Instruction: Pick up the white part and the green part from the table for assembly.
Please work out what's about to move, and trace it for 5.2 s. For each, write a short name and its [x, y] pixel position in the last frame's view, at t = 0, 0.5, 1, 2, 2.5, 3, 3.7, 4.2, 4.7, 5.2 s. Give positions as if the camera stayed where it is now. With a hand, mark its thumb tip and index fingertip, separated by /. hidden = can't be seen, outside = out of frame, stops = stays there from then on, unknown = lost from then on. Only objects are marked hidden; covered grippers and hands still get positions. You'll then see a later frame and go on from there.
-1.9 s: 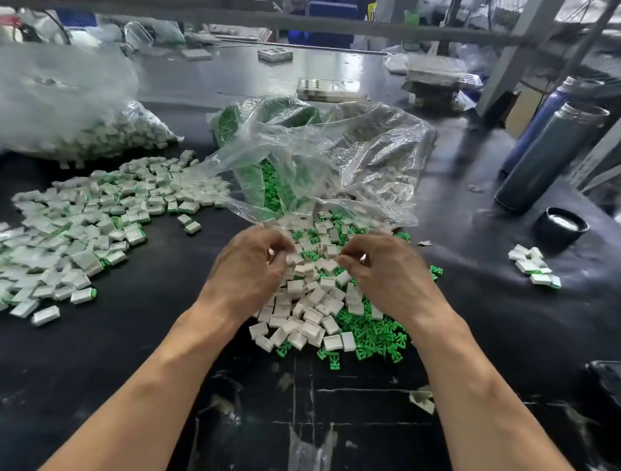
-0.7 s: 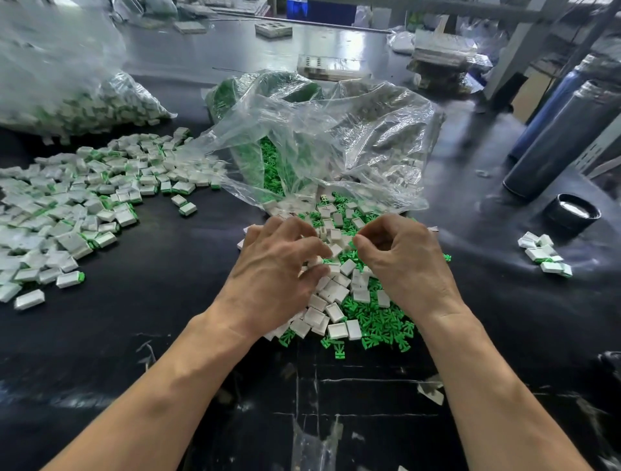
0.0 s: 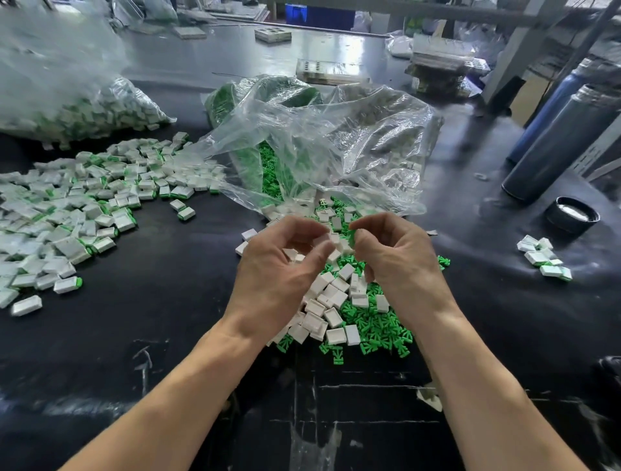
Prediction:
white plastic housing: [332, 239] [320, 217] [314, 227] [321, 228] [318, 235] [319, 230] [315, 244] [315, 244] [313, 233] [334, 238]
green plastic clip: [352, 233] [341, 223] [331, 221] [330, 225] [327, 235] [328, 229] [322, 242] [322, 241] [321, 232] [341, 235]
left hand: [334, 246]/[328, 235] [314, 226]/[317, 199] [306, 226]/[307, 223] [313, 231]/[316, 226] [316, 234]/[313, 230] [316, 234]/[314, 226] [312, 249]/[317, 240] [309, 251]/[316, 243] [313, 235]/[314, 229] [332, 243]/[332, 237]
right hand: [354, 234]/[351, 227] [348, 230]/[339, 219] [337, 231]/[338, 218] [331, 237]/[333, 219] [325, 246]/[326, 229] [333, 233]/[331, 234] [325, 250]/[325, 249] [325, 251]/[324, 252] [336, 230]/[324, 233] [347, 210]/[306, 253]

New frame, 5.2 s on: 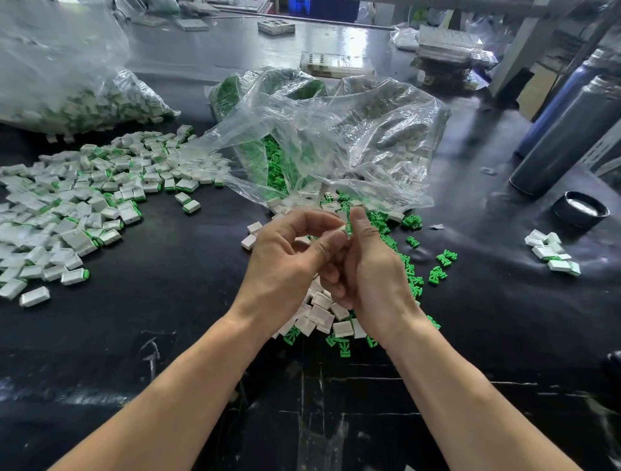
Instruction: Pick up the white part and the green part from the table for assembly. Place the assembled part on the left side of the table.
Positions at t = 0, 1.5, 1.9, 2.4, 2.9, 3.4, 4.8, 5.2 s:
white plastic housing: [342, 231] [322, 223] [260, 234] [210, 243] hidden hidden [207, 243] [207, 243]
green plastic clip: [348, 228] [328, 220] [266, 232] [216, 242] hidden hidden [216, 240] [216, 240]
white plastic housing: hidden hidden hidden [255, 227] [255, 227] [262, 223] [308, 222] [317, 224]
left hand: [340, 236]/[339, 230] [329, 226]/[323, 220] [276, 221]/[277, 213] [213, 226]/[212, 234] [258, 230]/[253, 231] [267, 227]/[267, 214] [308, 209]/[316, 229] [314, 214]/[318, 233]
right hand: [355, 203]/[313, 246] [346, 208]/[331, 230] [342, 219]/[335, 230] [360, 224]/[357, 233] [354, 239]/[360, 244] [352, 245]/[358, 246] [329, 224]/[327, 217] [336, 217]/[333, 227]

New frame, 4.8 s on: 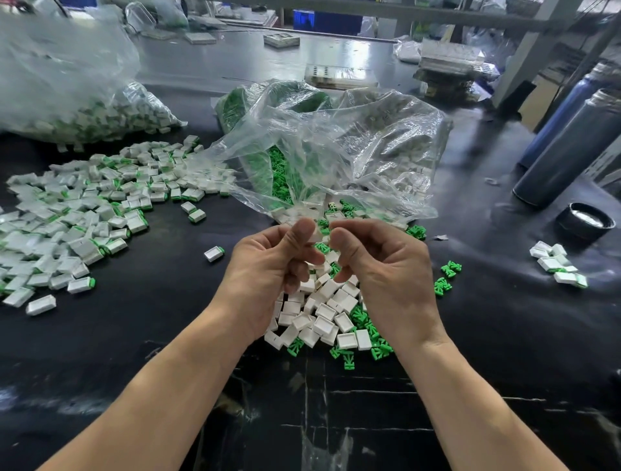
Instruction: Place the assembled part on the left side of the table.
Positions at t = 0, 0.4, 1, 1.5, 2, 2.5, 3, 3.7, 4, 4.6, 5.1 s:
white plastic housing: [312, 233] [322, 235] [327, 236] [325, 241] [324, 243] [324, 244] [323, 237] [345, 246] stops
green plastic clip: [325, 229] [333, 233] [336, 236] [332, 242] [331, 244] [330, 244] [332, 237] [352, 243] [353, 247] hidden hidden
left hand: [313, 221]/[320, 240] [319, 226]/[323, 244] [327, 237]/[324, 246] [330, 242]/[326, 245] [324, 249]/[324, 247] [323, 250]/[324, 250] [325, 247]/[327, 238] [351, 257]/[348, 247] stops
right hand: [333, 235]/[331, 228] [341, 228]/[337, 238] [344, 229]/[343, 236] [338, 234]/[335, 242] [334, 248]/[332, 248] [333, 250]/[327, 247] [337, 245]/[330, 228] [359, 217]/[323, 264] [357, 223]/[313, 242] [362, 226]/[320, 239] [362, 226]/[316, 238]

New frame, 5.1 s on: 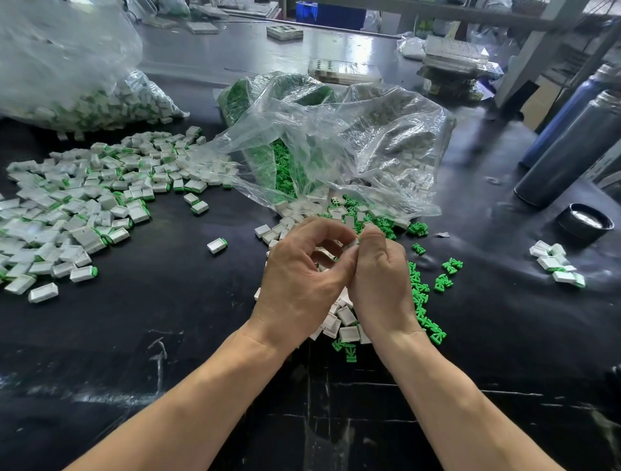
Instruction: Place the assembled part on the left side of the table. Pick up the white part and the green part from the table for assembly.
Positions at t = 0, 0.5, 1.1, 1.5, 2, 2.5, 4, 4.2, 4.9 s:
white plastic housing: [353, 244] [339, 233] [264, 230] [221, 241] hidden hidden [212, 242] stops
green plastic clip: hidden [345, 228] [260, 236] [224, 240] hidden hidden [221, 242] stops
white plastic housing: hidden hidden hidden hidden hidden [267, 225] [335, 232] [334, 230] [332, 242]
left hand: [358, 249]/[356, 244] [342, 238]/[336, 230] [267, 225]/[262, 219] [220, 238]/[219, 233] [245, 232]/[270, 209] [265, 224]/[271, 210] [335, 239]/[333, 228] [334, 242]/[333, 228] [321, 250]/[333, 237]
right hand: [367, 221]/[321, 232] [360, 216]/[348, 226] [362, 225]/[359, 234] [371, 228]/[368, 235] [385, 249]/[383, 252] [376, 242]/[378, 249] [341, 236]/[341, 226] [343, 233]/[345, 223] [339, 247]/[339, 247]

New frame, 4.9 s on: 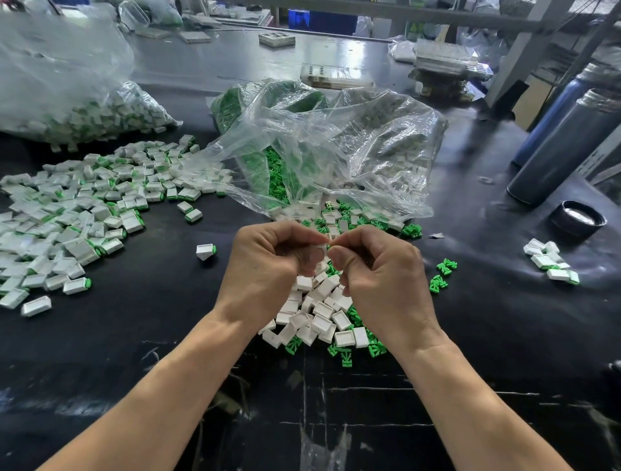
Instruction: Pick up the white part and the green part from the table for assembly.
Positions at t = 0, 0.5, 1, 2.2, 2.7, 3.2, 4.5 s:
white plastic housing: [324, 247] [324, 251] [324, 247] [344, 247] [349, 247] [344, 247] hidden
green plastic clip: [330, 245] [330, 249] [330, 246] [349, 245] [353, 243] hidden hidden
left hand: [314, 255]/[325, 242] [304, 261]/[328, 247] [313, 253]/[325, 242] [351, 250]/[351, 245] [355, 251]/[354, 246] [352, 248]/[351, 244] [239, 234]/[239, 234]
right hand: [332, 252]/[331, 252] [333, 254]/[331, 251] [332, 252]/[328, 251] [358, 223]/[317, 242] [364, 223]/[320, 241] [363, 220]/[318, 243] [367, 227]/[364, 234]

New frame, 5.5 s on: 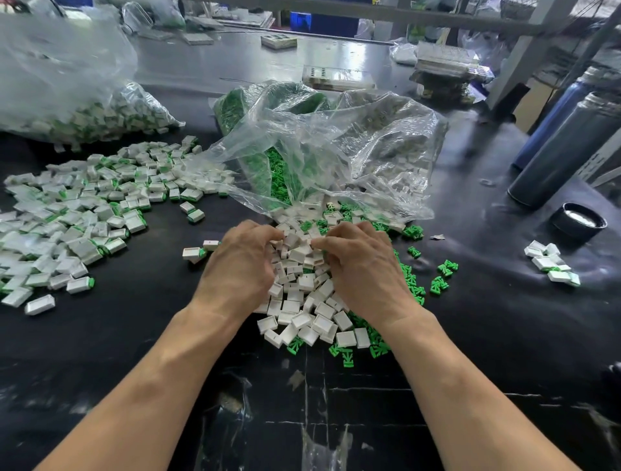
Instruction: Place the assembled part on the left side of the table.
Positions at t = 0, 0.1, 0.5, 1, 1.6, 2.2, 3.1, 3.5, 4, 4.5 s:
white plastic housing: hidden hidden [274, 244] [309, 227] [317, 228] [320, 232] [323, 236] [325, 244] [326, 244] [344, 236]
green plastic clip: hidden hidden [326, 231] [328, 229] [328, 229] [328, 231] [330, 235] [330, 243] [332, 243] [352, 235]
left hand: [266, 244]/[281, 228] [267, 245]/[274, 228] [269, 251]/[274, 232] [313, 240]/[317, 212] [310, 232]/[310, 221] [317, 235]/[316, 228] [323, 241]/[323, 234] [318, 251]/[327, 241] [319, 252]/[326, 243] [344, 242]/[345, 235]
right hand: [326, 251]/[312, 236] [324, 250]/[315, 237] [337, 235]/[331, 225] [337, 235]/[333, 225] [334, 236]/[333, 220] [330, 243]/[329, 223] [335, 241]/[333, 240] [334, 248]/[330, 244] [333, 254]/[328, 246] [361, 212]/[324, 259]

